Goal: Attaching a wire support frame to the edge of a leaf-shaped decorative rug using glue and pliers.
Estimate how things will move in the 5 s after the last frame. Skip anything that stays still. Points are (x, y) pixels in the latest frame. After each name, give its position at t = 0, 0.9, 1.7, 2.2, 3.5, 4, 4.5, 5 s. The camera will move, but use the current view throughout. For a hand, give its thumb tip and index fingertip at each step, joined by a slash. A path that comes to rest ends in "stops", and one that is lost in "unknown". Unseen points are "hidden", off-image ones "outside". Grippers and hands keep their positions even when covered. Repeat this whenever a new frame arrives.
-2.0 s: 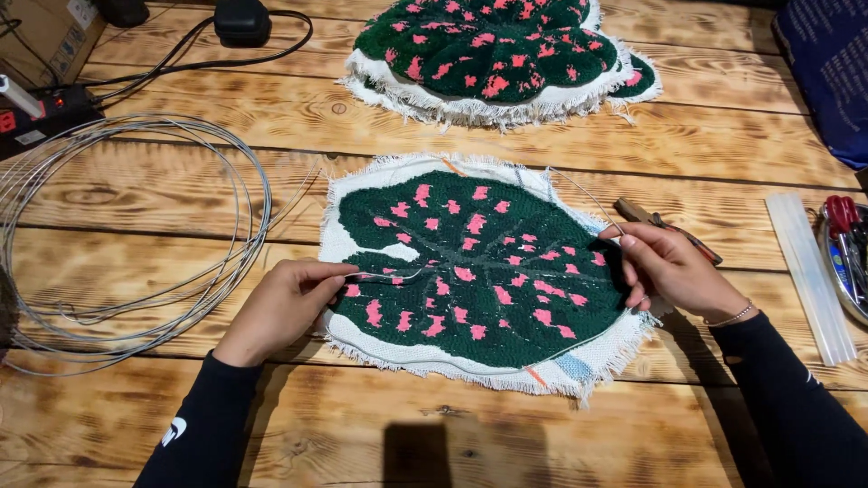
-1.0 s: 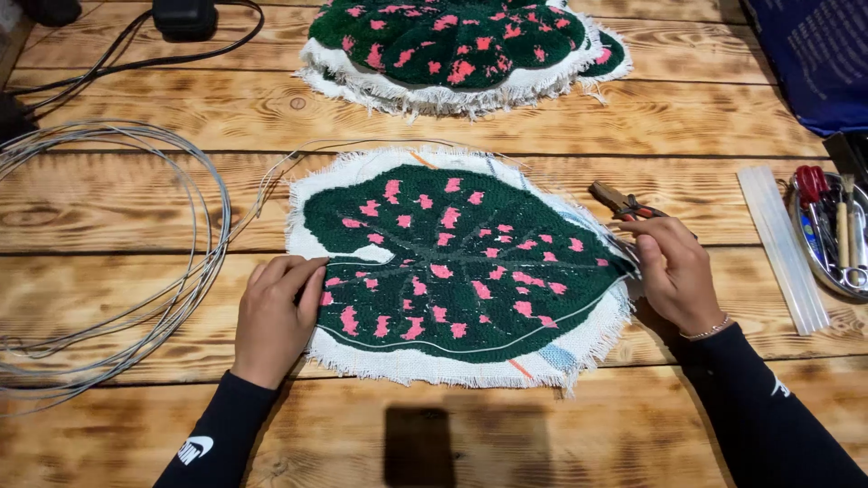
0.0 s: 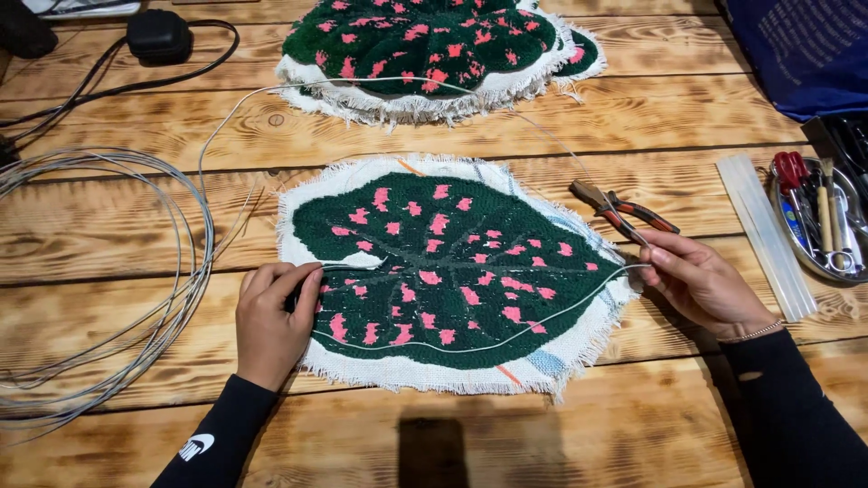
bent wire frame: (475, 350) (498, 341) (502, 340) (503, 338) stops
flat green and pink leaf rug: (450, 267) (474, 247) stops
left hand: (317, 276)/(315, 267) (347, 248)/(346, 245) (386, 284)/(362, 250) (406, 327)/(360, 250) (407, 318)/(355, 233) (354, 300)/(331, 209) (357, 300)/(342, 212) (355, 297)/(346, 217)
right hand: (660, 253)/(640, 238) (638, 248)/(619, 233) (642, 252)/(624, 236) (645, 253)/(624, 238) (649, 271)/(641, 247) stops

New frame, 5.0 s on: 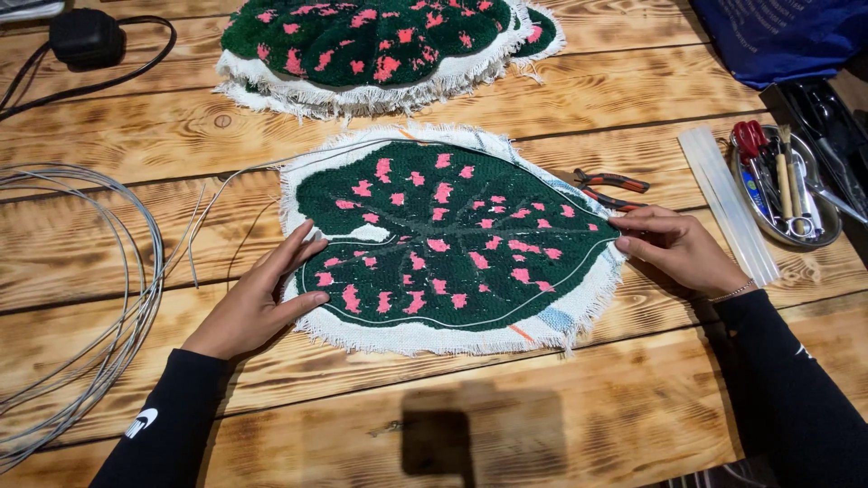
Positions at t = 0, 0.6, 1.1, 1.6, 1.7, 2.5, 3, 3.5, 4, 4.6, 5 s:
bent wire frame: (481, 323) (482, 324) (482, 325) (476, 319) (476, 323) (476, 323) (476, 322) (481, 324) (481, 322) (483, 324) (468, 342)
left hand: (327, 301)/(310, 218) (326, 302)/(326, 241) (328, 303)/(328, 241) (277, 167)/(264, 136) (277, 160)/(274, 144) (301, 152)/(263, 163) (302, 166)/(270, 176) (321, 158)/(292, 142) (327, 172)/(307, 196) (319, 169)/(319, 182) (313, 169)/(315, 181)
right hand: (622, 248)/(610, 224) (571, 251)/(618, 224) (508, 253)/(555, 164) (514, 239)/(547, 166) (511, 249)/(544, 174) (515, 247)/(546, 173) (515, 242)/(540, 174) (516, 244)/(539, 180) (517, 243)/(538, 180) (515, 242)/(536, 179) (398, 272)/(398, 221)

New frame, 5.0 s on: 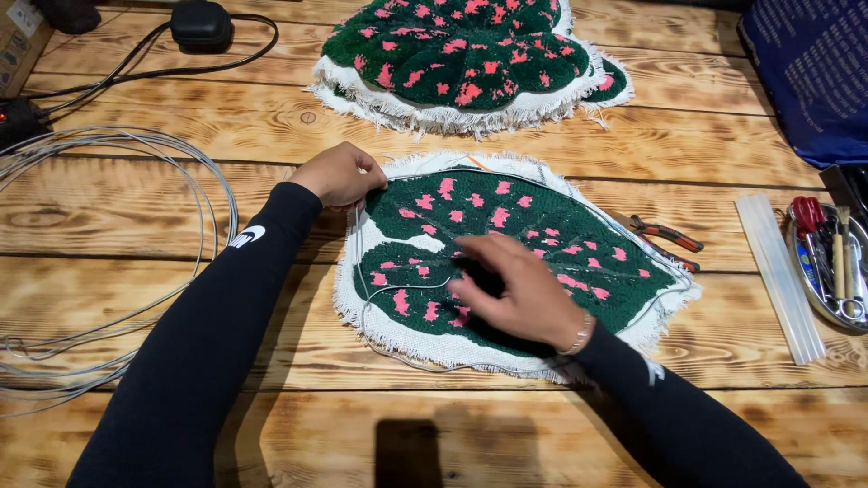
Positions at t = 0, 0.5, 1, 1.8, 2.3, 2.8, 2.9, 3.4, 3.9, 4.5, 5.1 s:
bent wire frame: (502, 371) (497, 374) (494, 363) (493, 361) (487, 372) (486, 377) (487, 381) (487, 380) (496, 381) stops
left hand: (381, 180)/(380, 192) (385, 179)/(382, 181) (389, 192)/(390, 191) (362, 203)/(370, 208) (365, 185)/(379, 179) (343, 194)/(369, 177) (345, 198)/(370, 176) (353, 204)/(355, 189) (362, 197)/(363, 188) stops
right hand: (453, 290)/(459, 242) (363, 280)/(346, 240) (395, 272)/(357, 249) (442, 179)/(438, 166) (445, 167)/(444, 159) (440, 169)/(437, 163) (438, 171)/(435, 165) (439, 171)/(436, 169) (550, 171)/(554, 160) (610, 227)/(602, 217) (601, 237)/(593, 221)

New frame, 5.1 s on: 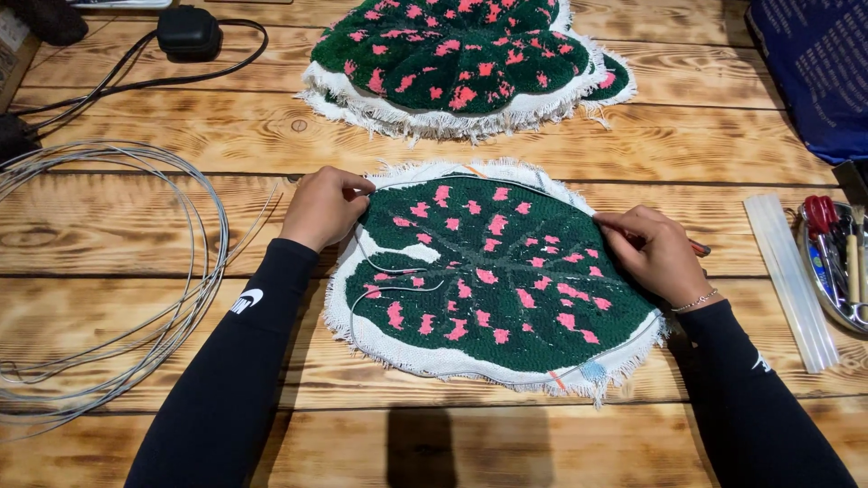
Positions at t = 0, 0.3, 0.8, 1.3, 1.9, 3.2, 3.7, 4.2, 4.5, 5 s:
bent wire frame: (507, 385) (509, 385) (510, 387) (511, 387) (512, 388) (520, 361) (520, 356) (592, 342) stops
left hand: (364, 202)/(370, 189) (365, 201)/(371, 190) (370, 202)/(372, 191) (365, 198)/(369, 190) (400, 200)/(391, 180) (371, 269)/(369, 260) (372, 267)/(375, 258) (370, 263)/(366, 258) (361, 275)/(364, 265) (359, 294)/(357, 256)
right hand: (608, 234)/(601, 217) (612, 234)/(608, 223) (637, 250)/(595, 219) (637, 254)/(597, 221) (630, 252)/(615, 228) (664, 233)/(655, 216) (629, 243)/(631, 225) (441, 357)/(436, 268) (434, 355)/(433, 268) (432, 340)/(435, 264)

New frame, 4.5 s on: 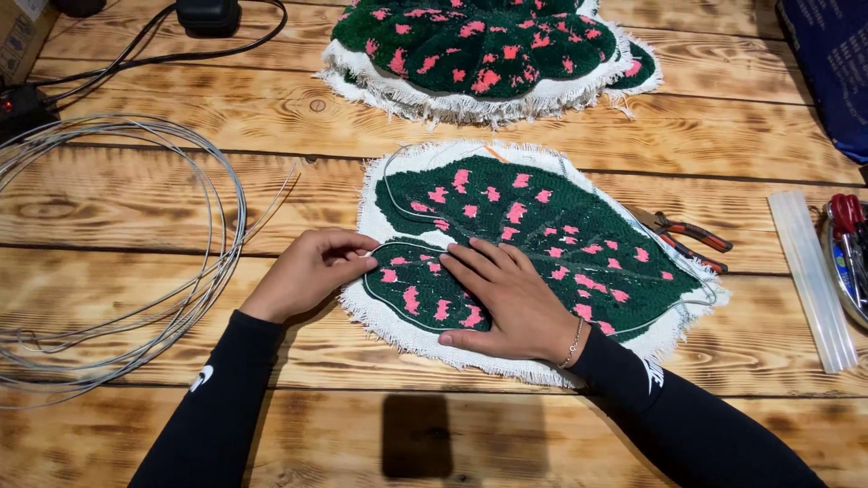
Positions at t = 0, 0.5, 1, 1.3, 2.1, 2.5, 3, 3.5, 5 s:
bent wire frame: (610, 336) (606, 336) (604, 337) (603, 337) (528, 351) (529, 352) (522, 358) stops
left hand: (372, 262)/(375, 252) (370, 281)/(369, 243) (369, 284)/(371, 257) (369, 285)/(368, 257) (365, 285)/(370, 253) (366, 287)/(372, 253) (412, 299)/(391, 250) (444, 311)/(414, 249) (424, 288)/(441, 253)
right hand: (442, 345)/(445, 257) (441, 330)/(446, 253) (443, 332)/(449, 247) (447, 331)/(460, 249) (453, 324)/(457, 239) (454, 331)/(457, 244) (450, 329)/(453, 249) (450, 330)/(454, 250) (573, 344)/(580, 305)

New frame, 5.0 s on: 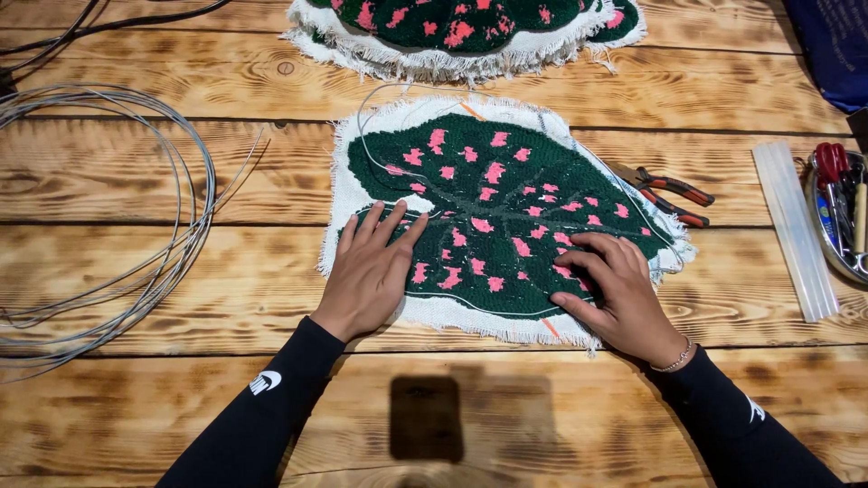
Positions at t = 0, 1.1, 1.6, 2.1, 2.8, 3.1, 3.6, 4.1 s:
bent wire frame: (509, 316) (526, 317) (530, 317) (530, 315) (531, 313) (531, 315) (531, 315) (497, 312)
left hand: (405, 250)/(422, 215) (487, 310)/(425, 218) (490, 311)/(424, 221) (491, 311)/(425, 221) (491, 308)/(427, 219) (492, 309)/(427, 218) (491, 309)/(425, 219) (479, 282)/(427, 218)
right hand: (555, 300)/(561, 262) (630, 301)/(643, 287) (622, 310)/(629, 282) (609, 319)/(634, 275) (579, 328)/(590, 289) (575, 329)/(585, 298) (574, 322)/(589, 296) (502, 328)/(513, 310)

